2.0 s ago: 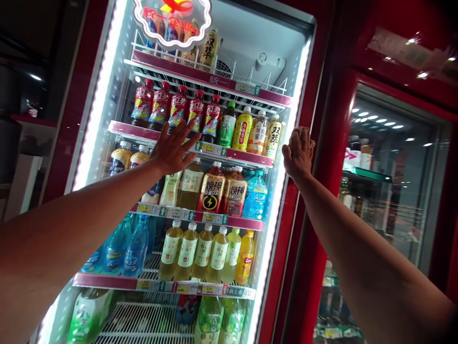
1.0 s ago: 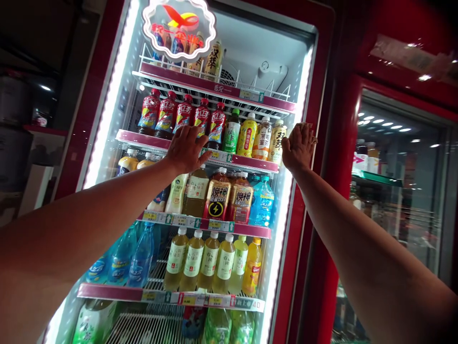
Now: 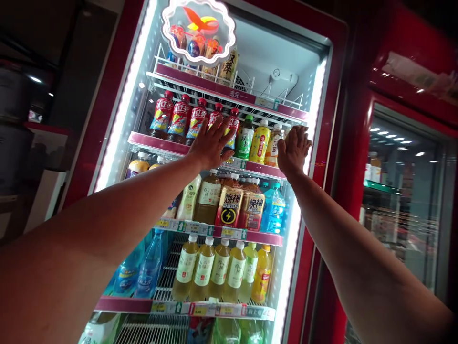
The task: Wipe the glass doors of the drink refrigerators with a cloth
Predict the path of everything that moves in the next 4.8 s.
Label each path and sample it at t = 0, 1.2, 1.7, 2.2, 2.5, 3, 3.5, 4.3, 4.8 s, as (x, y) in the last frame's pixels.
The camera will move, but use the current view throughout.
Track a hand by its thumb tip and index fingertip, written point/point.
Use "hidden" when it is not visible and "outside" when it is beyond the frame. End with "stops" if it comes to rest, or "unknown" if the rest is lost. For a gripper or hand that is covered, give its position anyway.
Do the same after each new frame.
small brown cloth: (298, 140) (265, 138) (245, 133) (239, 133) (224, 126) (219, 122) (208, 117) (185, 120) (169, 114)
left hand: (232, 151)/(237, 129) (216, 159)/(226, 135) (198, 152)/(205, 131) (186, 149)/(195, 130) (174, 137)/(183, 119) (169, 139)/(176, 116) (158, 140)/(166, 117) (150, 142)/(157, 115) (135, 140)/(143, 114)
right hand: (279, 143)/(292, 127) (247, 145)/(255, 128) (227, 144)/(234, 123) (221, 144)/(228, 123) (205, 132)/(219, 113) (199, 131)/(211, 112) (188, 125)/(201, 105) (167, 130)/(177, 110) (152, 127)/(161, 105)

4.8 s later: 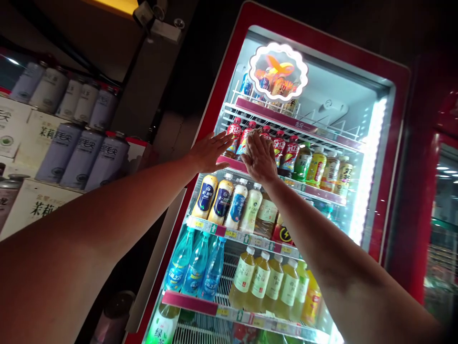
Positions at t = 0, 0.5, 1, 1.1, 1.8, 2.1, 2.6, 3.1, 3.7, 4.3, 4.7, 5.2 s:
small brown cloth: (258, 143) (241, 142) (226, 133) (228, 132) (221, 121) (218, 124) (238, 116) (253, 122) (274, 135) (299, 144) (313, 149) (335, 157)
left hand: (231, 163)/(233, 141) (215, 162)/(219, 138) (209, 161)/(211, 133) (204, 160)/(206, 133) (202, 149)/(200, 120) (217, 146)/(211, 113) (227, 138)/(219, 112) (230, 149)/(230, 128) (233, 147)/(229, 131) (265, 153)/(263, 133) (278, 164)/(284, 145) (281, 163)/(284, 145)
right hand: (242, 153)/(248, 135) (225, 150)/(230, 132) (212, 144)/(215, 125) (212, 140)/(215, 122) (202, 131)/(209, 114) (201, 136)/(202, 116) (219, 121)/(225, 106) (237, 127)/(243, 111) (261, 143)/(263, 124) (282, 151)/(284, 134) (299, 156)/(301, 139) (319, 162)/(325, 144)

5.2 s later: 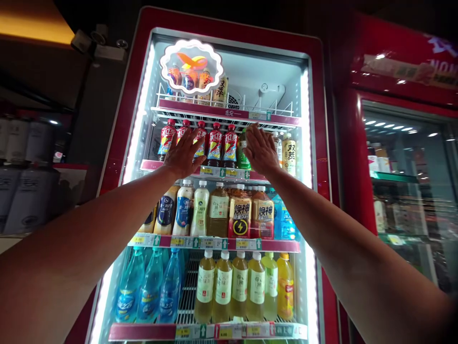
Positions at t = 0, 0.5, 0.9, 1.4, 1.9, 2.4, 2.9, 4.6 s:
small brown cloth: (258, 138) (279, 140) (287, 142) (313, 144) (323, 140) (324, 136) (323, 131) hidden
left hand: (205, 156)/(206, 137) (221, 153)/(212, 133) (239, 155)/(237, 131) (256, 162)/(254, 142) (254, 163)/(254, 142) (254, 163)/(253, 142) (255, 162)/(253, 144) (247, 147)/(248, 128)
right hand: (245, 146)/(248, 127) (264, 147)/(268, 130) (275, 149)/(278, 133) (298, 151)/(301, 135) (308, 145)/(314, 130) (310, 142)/(313, 128) (309, 136)/(313, 122) unknown

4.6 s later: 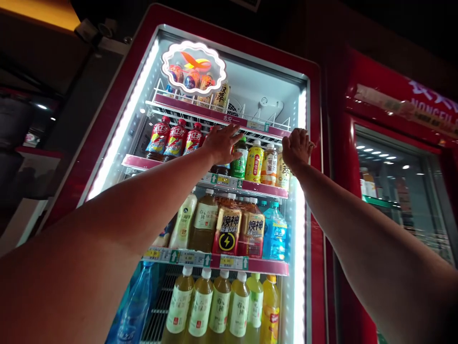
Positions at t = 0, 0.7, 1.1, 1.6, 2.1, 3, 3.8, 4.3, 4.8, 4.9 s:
small brown cloth: hidden (269, 132) (269, 132) (256, 130) (241, 126) (208, 117) (178, 109) (164, 105) (148, 99) (136, 98)
left hand: (242, 154)/(245, 135) (228, 151)/(229, 130) (212, 142)/(214, 124) (194, 135)/(197, 118) (181, 132)/(182, 115) (158, 132)/(163, 114) (135, 130)/(142, 111) (128, 131)/(132, 109) (114, 135)/(118, 109) (111, 136)/(117, 110)

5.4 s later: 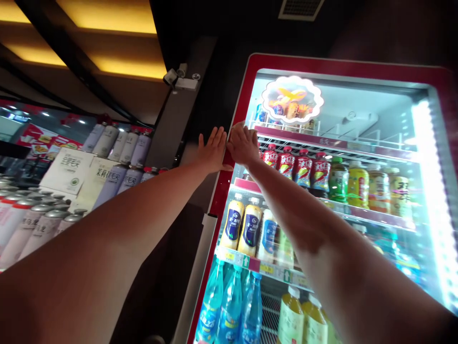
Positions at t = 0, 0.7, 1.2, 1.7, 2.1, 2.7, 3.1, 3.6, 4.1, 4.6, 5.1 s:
small brown cloth: (241, 134) (242, 133) (265, 127) (248, 113) (269, 116) (301, 122) (323, 126) (350, 131) (383, 135) (417, 141) (435, 148)
left hand: (233, 166)/(228, 132) (241, 163)/(242, 131) (251, 140)/(242, 128) (255, 147)/(244, 128) (253, 147)/(243, 130) (252, 147)/(245, 131) (256, 147)/(248, 134) (275, 139)/(264, 127) (306, 148)/(295, 132) stops
right hand: (228, 143)/(231, 130) (234, 144)/(235, 128) (255, 133)/(254, 121) (241, 118)/(238, 108) (258, 120)/(259, 107) (289, 129)/(288, 114) (312, 134)/(311, 119) (336, 139)/(335, 124) (368, 142)/(369, 126) (401, 149)/(398, 133) (423, 157)/(415, 141)

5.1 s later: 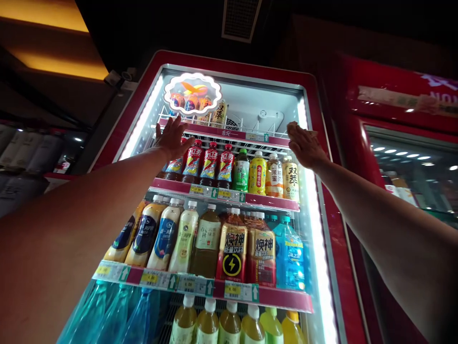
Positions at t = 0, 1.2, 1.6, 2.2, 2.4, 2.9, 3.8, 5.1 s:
small brown cloth: (298, 134) hidden hidden (264, 111) (229, 108) (199, 102) (173, 94) (176, 118)
left hand: (195, 137)/(189, 123) (196, 139)/(188, 124) (197, 140)/(190, 124) (197, 140)/(192, 124) (195, 139)/(190, 123) (180, 142)/(181, 124) (147, 140)/(145, 125) (135, 140)/(141, 123)

